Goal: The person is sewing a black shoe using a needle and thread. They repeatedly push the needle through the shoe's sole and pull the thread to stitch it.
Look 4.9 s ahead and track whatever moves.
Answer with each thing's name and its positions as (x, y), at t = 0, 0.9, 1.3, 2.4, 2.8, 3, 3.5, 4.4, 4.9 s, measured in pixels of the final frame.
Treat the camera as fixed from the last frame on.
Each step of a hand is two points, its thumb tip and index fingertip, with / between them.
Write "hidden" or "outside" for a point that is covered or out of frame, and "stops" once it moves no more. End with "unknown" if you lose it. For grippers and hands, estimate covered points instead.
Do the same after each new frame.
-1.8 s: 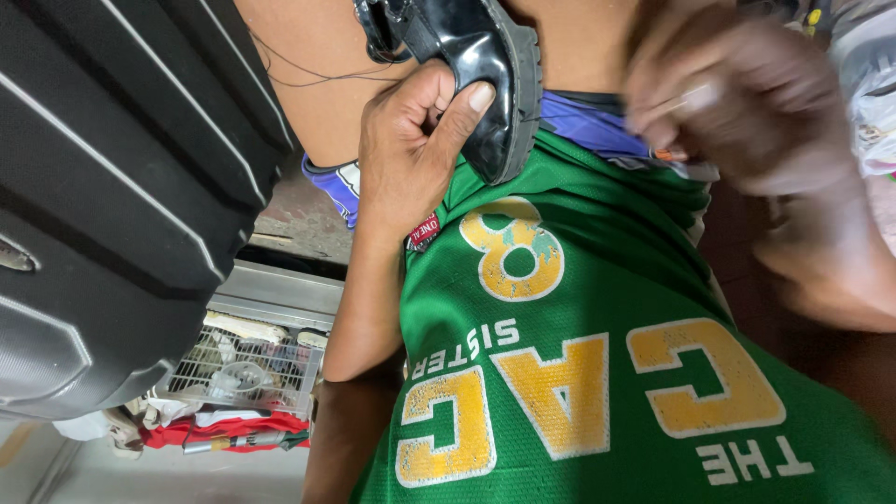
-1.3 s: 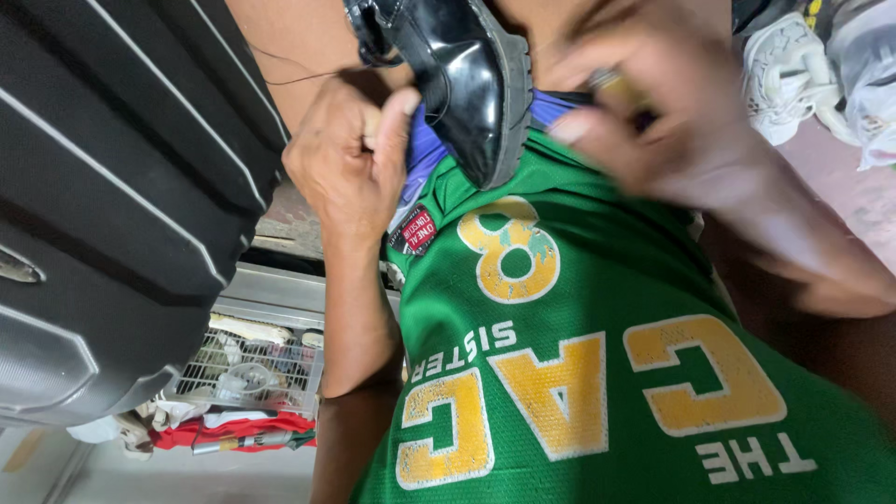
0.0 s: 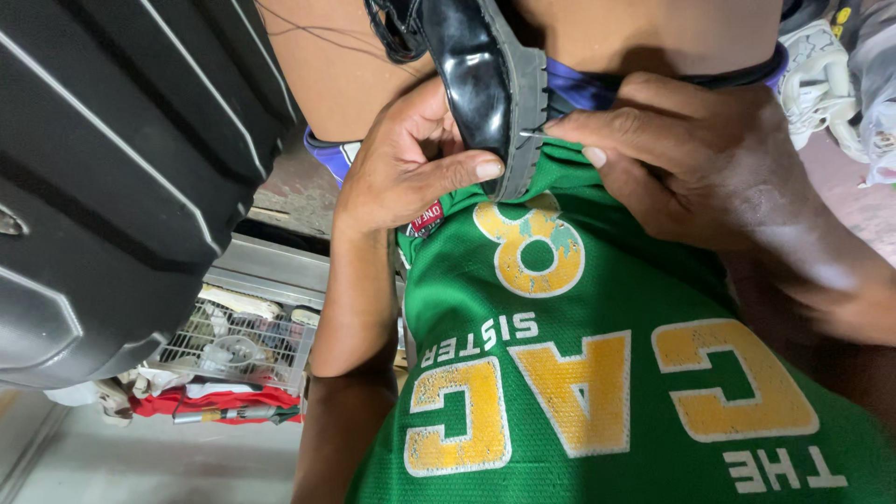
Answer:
black leather shoe: (473, 73) (475, 73) (476, 74) (478, 67) (483, 66) (482, 65) (493, 62) (488, 61) (502, 54)
wooden-handled sewing awl: (539, 133) (538, 135) (530, 130) (539, 127) (543, 128) (540, 129) (548, 122) (541, 123) (570, 120)
left hand: (496, 169)/(501, 108) (495, 167)/(506, 108) (486, 158)/(498, 100) (503, 157)/(503, 109) (504, 157)/(499, 114) (503, 156)/(501, 110) (516, 149)/(476, 121) (524, 149)/(495, 116) (519, 140)/(487, 74)
right hand: (612, 144)/(564, 126) (610, 146)/(559, 130) (598, 145)/(551, 121) (609, 154)/(559, 122) (609, 148)/(560, 119) (609, 146)/(562, 118) (615, 145)/(573, 119) (582, 146)/(576, 138) (574, 114)/(592, 120)

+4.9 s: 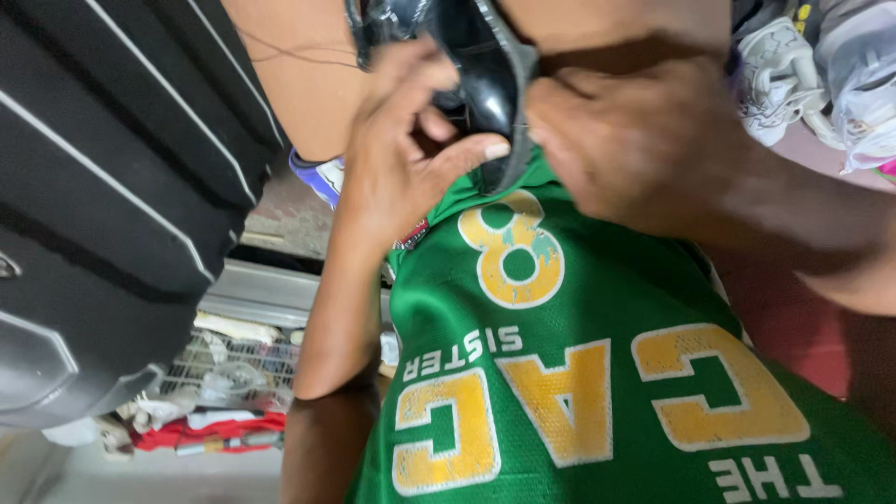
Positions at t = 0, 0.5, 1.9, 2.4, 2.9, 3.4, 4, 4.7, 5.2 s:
black leather shoe: (469, 67) (471, 70) (491, 66) (493, 71) (480, 61) (462, 19) (466, 19) (466, 60) (445, 33)
wooden-handled sewing awl: (538, 128) (564, 124) (547, 119) (546, 124) hidden hidden hidden (577, 107) (613, 109)
black thread: (297, 53) (293, 64) (310, 51) (310, 61) (303, 67) (311, 37) (312, 40) stops
left hand: (492, 149)/(456, 87) (467, 115)/(462, 83) (478, 113)/(492, 124) (485, 120)/(489, 129) (461, 104)/(461, 91) (571, 96)/(565, 77) (569, 133)/(575, 74) (437, 109)/(432, 87) (472, 132)/(466, 58)
right hand: (541, 122)/(559, 128) (568, 130)/(578, 114) (567, 130)/(568, 120) (538, 131)/(585, 124) (628, 92)/(712, 90) (599, 117)/(681, 102) (590, 123)/(671, 118) (547, 113)/(550, 82) (577, 160)/(578, 154)

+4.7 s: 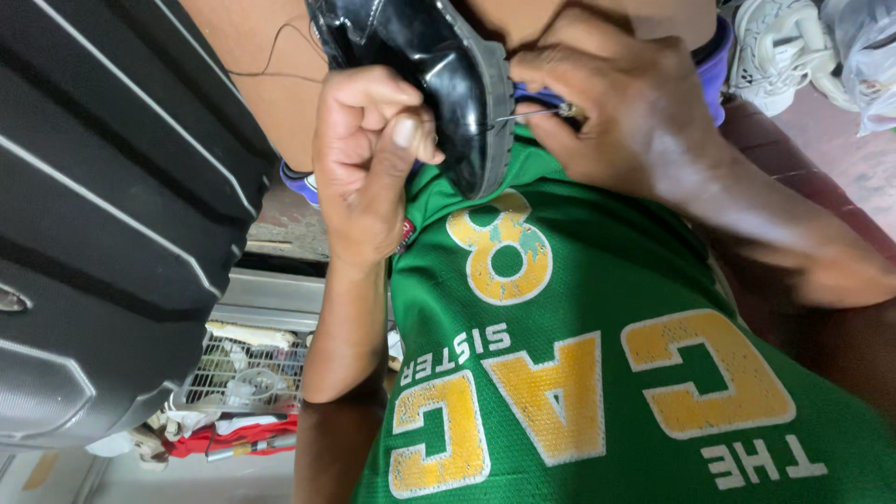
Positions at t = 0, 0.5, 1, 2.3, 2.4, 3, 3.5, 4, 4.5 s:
black leather shoe: (437, 73) (413, 47) (420, 49) (456, 81) (451, 79) (464, 71) (453, 74) (453, 72) (464, 79)
wooden-handled sewing awl: (557, 111) (592, 113) (556, 132) (585, 122) (564, 128) hidden hidden (629, 56) hidden
black thread: (280, 70) (277, 74) (287, 63) (294, 84) (297, 88) (299, 97) (301, 94) (290, 74) (310, 80)
left hand: (412, 124)/(405, 102) (448, 145)/(437, 70) (516, 175)/(495, 29) (431, 130)/(407, 127) (427, 132)/(390, 154) (412, 113)/(408, 92) (435, 119)/(376, 144) (419, 106)/(406, 102) (449, 133)/(403, 167)
right hand: (528, 118)/(527, 88) (559, 167)/(559, 161) (507, 170)/(528, 140) (528, 177)/(535, 80) (499, 181)/(511, 83) (568, 172)/(558, 39) (540, 124)/(549, 89) (601, 73)/(593, 110) (517, 114)/(545, 137)

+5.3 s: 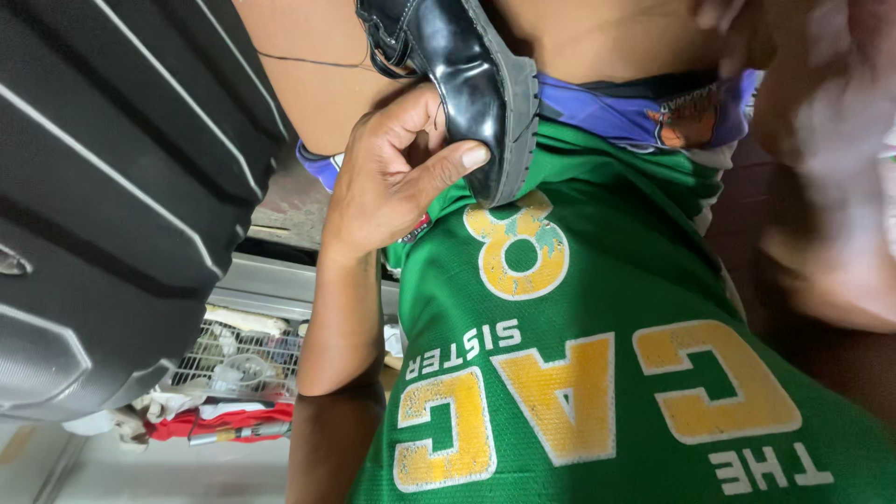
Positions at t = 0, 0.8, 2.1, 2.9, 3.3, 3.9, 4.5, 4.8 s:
black leather shoe: (465, 77) (457, 83) (479, 76) (474, 71) (496, 76) stops
wooden-handled sewing awl: hidden (521, 141) (538, 136) (531, 125) (618, 106) (585, 111) (554, 121) (552, 121)
black thread: (319, 62) (319, 62) (319, 62) (319, 62) (332, 87) (311, 46) (342, 69) (339, 63)
left hand: (482, 154)/(458, 139) (474, 158)/(445, 162) (510, 164)/(456, 150) (469, 131)/(442, 126) (264, 142)/(248, 148) (336, 131)/(362, 146) (480, 115)/(491, 129) (477, 120)/(468, 141)
right hand: (696, 53)/(705, 55) (578, 145)/(543, 131) (587, 150)/(569, 145) (546, 123)/(566, 120) (587, 121)/(595, 109) (591, 117)/(590, 109) (567, 128)/(576, 119) (567, 132)/(571, 118)

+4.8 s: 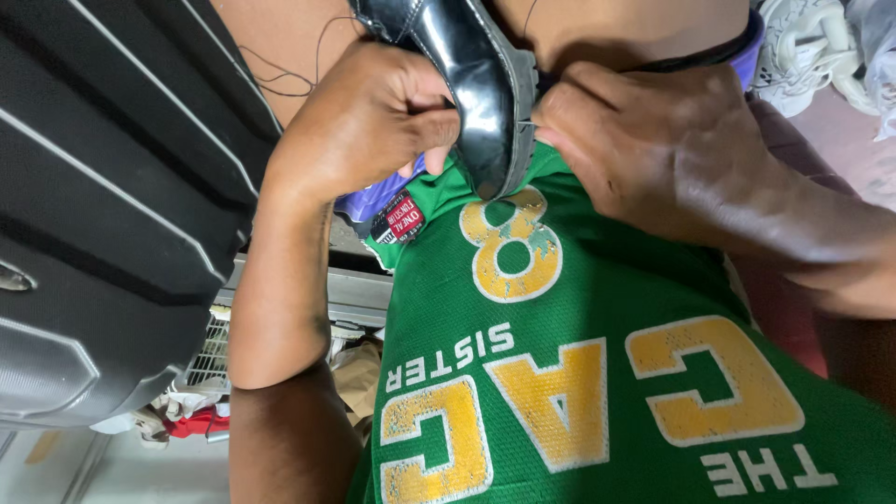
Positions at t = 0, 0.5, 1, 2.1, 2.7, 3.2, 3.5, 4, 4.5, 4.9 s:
black leather shoe: (473, 70) (479, 69) (472, 61) (439, 21) (436, 0) (444, 12) (466, 39) (437, 66) (436, 41) (432, 38)
wooden-handled sewing awl: (531, 123) hidden hidden hidden (613, 43) (644, 37) (610, 17) (581, 100) (577, 118) (566, 132)
black thread: (294, 81) (289, 86) (305, 85) (344, 84) (329, 84) (366, 66) (357, 74) (278, 91) (334, 99) (336, 99)
left hand: (457, 122)/(448, 144) (473, 122)/(479, 116) (462, 117)/(457, 86) (542, 102)/(537, 83) (485, 85)/(501, 51) (580, 120)/(571, 84) (501, 106)/(484, 107) (365, 106)/(330, 13) (540, 167)/(516, 21) (564, 182)/outside
right hand: (547, 134)/(550, 119) (552, 107)/(616, 63) (619, 92)/(686, 67) (593, 107)/(669, 93) (564, 68)/(565, 41) (594, 76)/(591, 89) (579, 30)/outside (548, 143)/(553, 133) (527, 138)/(544, 126) (650, 75)/(654, 58)

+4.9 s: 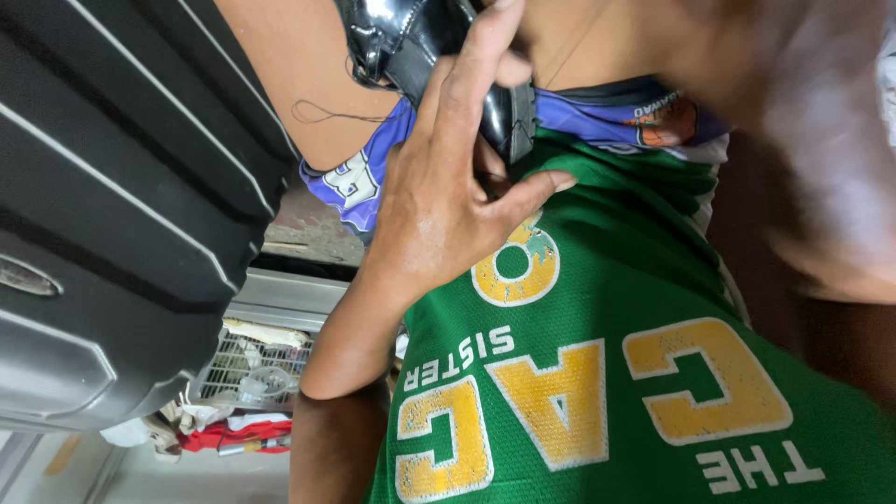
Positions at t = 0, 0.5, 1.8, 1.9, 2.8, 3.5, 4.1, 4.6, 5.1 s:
black leather shoe: (427, 53) (426, 54) (467, 78) (453, 69) (454, 78) (460, 71) (448, 74) (429, 92) (432, 90)
wooden-handled sewing awl: (561, 139) (549, 156) hidden hidden (634, 56) (624, 73) (617, 86) (498, 139) (503, 148)
black thread: (333, 115) (334, 121) (352, 101) (371, 101) (555, 97) (533, 88) hidden hidden hidden
left hand: (561, 187)/(495, 11) (533, 193)/(520, 64) (467, 112)/(456, 90) (451, 114)/(426, 117) (423, 112)/(400, 130) (476, 137)/(436, 152) (496, 143)/(479, 129) (453, 166)/(456, 146) (458, 164)/(461, 140)
right hand: (643, 81)/(646, 65) (572, 146)/(561, 106) (573, 176)/(570, 34) (638, 133)/(616, 28) (591, 65)/(590, 97) (522, 119)/(556, 138) outside/(602, 60) (557, 139)/(519, 128) (564, 150)/(524, 139)

